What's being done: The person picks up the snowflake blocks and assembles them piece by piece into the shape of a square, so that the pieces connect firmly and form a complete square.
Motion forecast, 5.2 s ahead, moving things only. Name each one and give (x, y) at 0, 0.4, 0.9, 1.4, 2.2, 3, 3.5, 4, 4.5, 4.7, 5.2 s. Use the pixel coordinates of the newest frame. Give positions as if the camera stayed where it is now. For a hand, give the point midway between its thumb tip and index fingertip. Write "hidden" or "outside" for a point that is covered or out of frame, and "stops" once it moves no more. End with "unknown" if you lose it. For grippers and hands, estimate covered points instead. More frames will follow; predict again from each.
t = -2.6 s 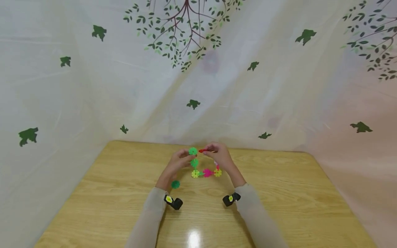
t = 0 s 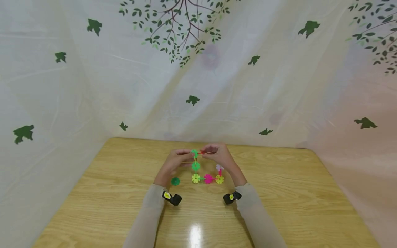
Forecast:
multicolored snowflake block frame: (207, 169) (208, 169) (207, 169) (203, 171) (199, 172) (199, 173) (201, 172) (202, 172) (203, 173) stops
red snowflake block: (202, 153) (202, 154) hidden hidden hidden (192, 161) (196, 153) (197, 155) stops
left hand: (196, 154) (195, 154) (194, 154) (191, 155) (187, 156) (188, 157) (188, 156) (190, 157) stops
right hand: (202, 153) (201, 155) (203, 153) (200, 150) (189, 158) (192, 159) (197, 152) (199, 156) stops

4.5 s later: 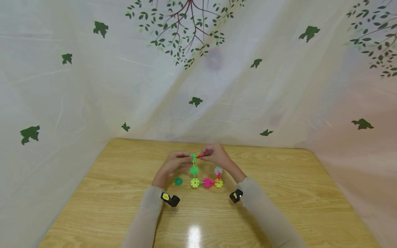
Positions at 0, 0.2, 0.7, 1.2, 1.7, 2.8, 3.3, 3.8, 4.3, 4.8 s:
dark green snowflake block: (178, 181) (178, 181) (178, 181) (178, 181) (178, 181) (178, 181) (180, 184) (183, 190) (187, 197) (195, 193)
right hand: (201, 158) (200, 158) (201, 159) (200, 158) (200, 158) (177, 184) (178, 187) (183, 193) (186, 200) (194, 194)

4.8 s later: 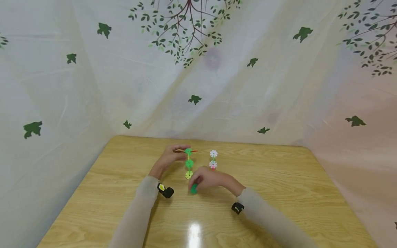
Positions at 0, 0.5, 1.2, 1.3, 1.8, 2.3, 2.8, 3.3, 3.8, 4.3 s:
dark green snowflake block: (194, 188) (205, 155) (206, 149) (206, 149) (204, 150) (204, 151) (203, 152) (203, 153) (202, 153) (200, 154)
right hand: (193, 189) (205, 154) (206, 147) (206, 147) (205, 149) (205, 149) (204, 149) (205, 150) (204, 151) (201, 153)

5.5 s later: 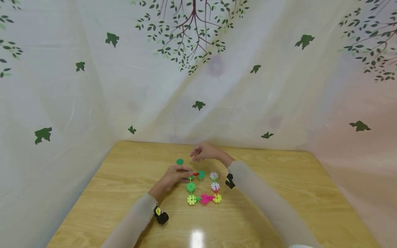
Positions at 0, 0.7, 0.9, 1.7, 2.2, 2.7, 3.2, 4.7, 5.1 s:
multicolored snowflake block frame: (203, 188) (203, 189) (203, 190) (204, 189) (206, 190) (206, 186) (205, 177) stops
red snowflake block: (196, 175) (196, 176) (196, 176) (198, 175) (201, 175) (200, 169) (199, 162) hidden hidden
dark green snowflake block: (201, 175) (201, 176) (202, 177) (202, 175) (205, 176) (205, 171) (204, 163) (206, 159) (204, 159)
dark green snowflake block: (180, 162) (179, 162) (180, 162) (199, 162) (208, 160) stops
left hand: (193, 173) (193, 174) (193, 175) (197, 173) (199, 173) (200, 169) (199, 162) (205, 159) (205, 159)
right hand: (193, 158) (181, 161) (181, 163) (201, 162) (208, 159) stops

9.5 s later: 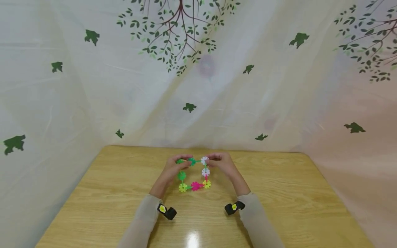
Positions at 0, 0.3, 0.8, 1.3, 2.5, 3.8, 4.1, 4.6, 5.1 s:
multicolored snowflake block frame: (194, 174) (195, 174) (196, 174) (197, 176) (202, 172) (203, 172) (202, 173) stops
dark green snowflake block: (192, 162) (193, 162) (195, 162) (195, 163) (201, 160) (202, 159) (202, 161) (201, 164) (202, 165)
dark green snowflake block: (198, 161) (199, 162) (200, 161) (201, 163) (207, 160) (207, 160) (207, 161) (206, 164) (207, 166)
right hand: (206, 159) (207, 159) (208, 159) (208, 160) (214, 158) (215, 157) (215, 159) (213, 163) (213, 163)

